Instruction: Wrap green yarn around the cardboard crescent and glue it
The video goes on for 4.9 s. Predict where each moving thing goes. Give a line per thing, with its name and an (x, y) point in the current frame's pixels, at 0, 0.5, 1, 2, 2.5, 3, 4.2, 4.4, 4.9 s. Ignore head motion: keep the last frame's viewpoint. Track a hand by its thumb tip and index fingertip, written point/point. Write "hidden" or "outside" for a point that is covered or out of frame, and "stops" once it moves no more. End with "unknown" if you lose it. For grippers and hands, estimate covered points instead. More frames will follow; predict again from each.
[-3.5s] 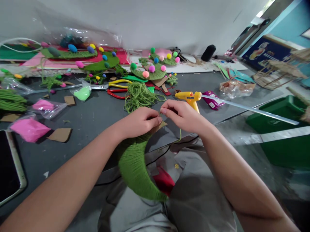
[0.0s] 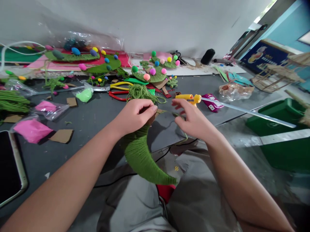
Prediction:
yarn-wrapped cardboard crescent: (137, 152) (141, 151) (147, 146) (144, 146) (132, 166) (129, 167) (144, 148) (138, 154) (127, 161)
green yarn strand: (176, 115) (176, 137) (175, 137) (176, 138) (174, 141) (175, 134) (173, 137) (173, 136) (175, 133)
left hand: (158, 109)/(152, 120) (161, 107)/(152, 118) (161, 106)/(157, 114) (157, 106)/(154, 113) (160, 113)/(155, 120) (162, 125)/(155, 115) (157, 106)/(156, 107) (159, 109)/(158, 110) (161, 123)/(158, 116)
right hand: (177, 116)/(171, 104) (159, 111)/(164, 121) (157, 108)/(162, 117) (158, 112)/(156, 123) (157, 126)/(157, 132) (157, 116)/(161, 123) (157, 115)/(159, 120) (156, 117)/(159, 122) (159, 123)/(158, 124)

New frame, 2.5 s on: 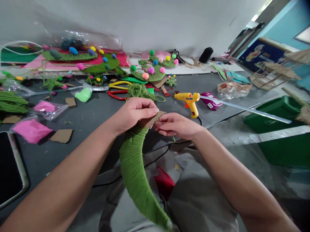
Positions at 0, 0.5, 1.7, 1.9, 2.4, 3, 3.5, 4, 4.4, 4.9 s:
yarn-wrapped cardboard crescent: (132, 164) (129, 165) (144, 146) (138, 152) (127, 159) (131, 156) (133, 142) (141, 140) (148, 136) (148, 133)
green yarn strand: (174, 139) (174, 132) (173, 135) (172, 134) (175, 131) (175, 132) (164, 115) (172, 130) (172, 125) (170, 129)
left hand: (159, 111)/(155, 118) (161, 123)/(154, 114) (156, 104)/(155, 105) (158, 108)/(157, 108) (160, 121)/(157, 114) (155, 118)/(151, 112) (149, 103)/(144, 98) (154, 106)/(153, 104) (156, 111)/(154, 103) (158, 102)/(157, 102)
right hand: (157, 124)/(157, 130) (156, 115)/(160, 121) (157, 113)/(158, 118) (156, 115)/(158, 120) (159, 121)/(158, 122) (157, 114)/(159, 117) (170, 114)/(177, 116) (162, 106)/(167, 104) (165, 104)/(164, 98) (160, 107)/(158, 105)

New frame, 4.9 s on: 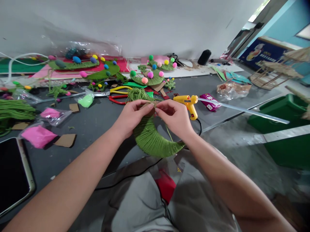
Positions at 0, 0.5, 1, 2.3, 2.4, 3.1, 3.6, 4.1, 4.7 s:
yarn-wrapped cardboard crescent: (147, 137) (147, 137) (142, 143) (136, 153) (138, 151) (132, 156) (130, 162) (139, 144) (132, 157)
green yarn strand: (169, 131) (171, 134) (158, 110) (176, 141) (151, 116) (174, 137) (176, 136) (153, 113) (175, 135)
left hand: (156, 106)/(155, 106) (151, 101)/(151, 105) (150, 101)/(150, 106) (155, 115)/(150, 123) (154, 113)/(150, 120) (154, 110)/(150, 116) (158, 122)/(152, 128) (148, 104)/(147, 110) (158, 114)/(155, 120)
right hand: (158, 110)/(156, 109) (156, 112)/(157, 111) (159, 110)/(158, 120) (153, 115)/(157, 121) (153, 115)/(153, 119) (156, 121)/(156, 125) (156, 114)/(161, 120) (157, 115)/(156, 119) (160, 115)/(156, 117)

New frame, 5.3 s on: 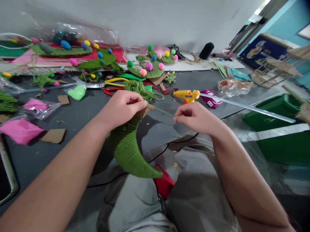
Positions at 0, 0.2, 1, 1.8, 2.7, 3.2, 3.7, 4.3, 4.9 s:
yarn-wrapped cardboard crescent: (127, 148) (129, 146) (131, 130) (130, 127) (131, 131) (122, 150) (132, 140) (127, 141) (127, 147)
green yarn strand: (168, 113) (173, 131) (161, 119) (159, 117) (165, 125) (169, 127) (146, 104) (167, 128) (163, 130)
left hand: (149, 106)/(145, 113) (151, 101)/(148, 109) (138, 87)/(136, 97) (139, 85)/(138, 86) (148, 98)/(150, 99) (149, 117)/(149, 122) (148, 105)/(149, 107) (149, 108)/(150, 111) (147, 111)/(147, 115)
right hand: (174, 119)/(175, 122) (168, 123)/(163, 104) (143, 101)/(144, 105) (143, 98)/(145, 103) (151, 109)/(151, 114) (148, 111)/(153, 115) (149, 108)/(149, 110) (153, 109)/(151, 112) (147, 109)/(153, 114)

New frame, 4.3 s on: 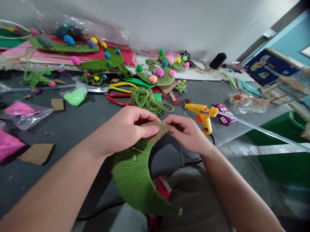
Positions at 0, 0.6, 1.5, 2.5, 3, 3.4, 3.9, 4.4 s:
yarn-wrapped cardboard crescent: (132, 174) (130, 177) (126, 177) (133, 167) (121, 177) (116, 185) (127, 168) (116, 185)
green yarn strand: (182, 155) (178, 157) (175, 156) (157, 124) (180, 153) (182, 158) (156, 124) (181, 156)
left hand: (162, 129)/(163, 130) (158, 130)/(157, 133) (158, 129)/(158, 133) (152, 119)/(153, 120) (155, 130)/(157, 134) (152, 135)/(151, 140) (148, 122)/(151, 123) (154, 133)/(155, 138)
right hand: (165, 128)/(162, 130) (159, 128)/(165, 134) (162, 121)/(166, 131) (159, 129)/(158, 133) (161, 126)/(161, 131) (158, 126)/(159, 131) (159, 132)/(156, 132) (159, 126)/(156, 129)

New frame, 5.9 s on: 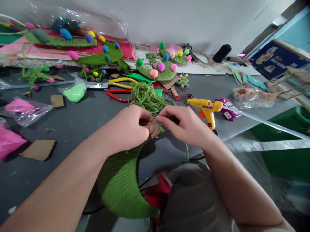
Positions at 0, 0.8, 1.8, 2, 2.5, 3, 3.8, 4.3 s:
yarn-wrapped cardboard crescent: (118, 179) (118, 176) (120, 171) (115, 182) (127, 165) (121, 177) (129, 160) (122, 177)
green yarn strand: (187, 151) (187, 152) (187, 157) (187, 151) (153, 121) (189, 154) (155, 119) (188, 155)
left hand: (154, 128)/(154, 134) (155, 127)/(158, 131) (152, 122)/(152, 128) (153, 131)/(155, 135) (148, 118)/(151, 120) (156, 126)/(156, 130) (149, 112)/(151, 114) (156, 128)/(156, 134)
right hand: (159, 119)/(161, 125) (163, 122)/(162, 127) (162, 124)/(158, 129) (160, 122)/(157, 125) (159, 128)/(155, 129) (163, 121)/(158, 124) (160, 126)/(158, 129) (163, 120)/(158, 122)

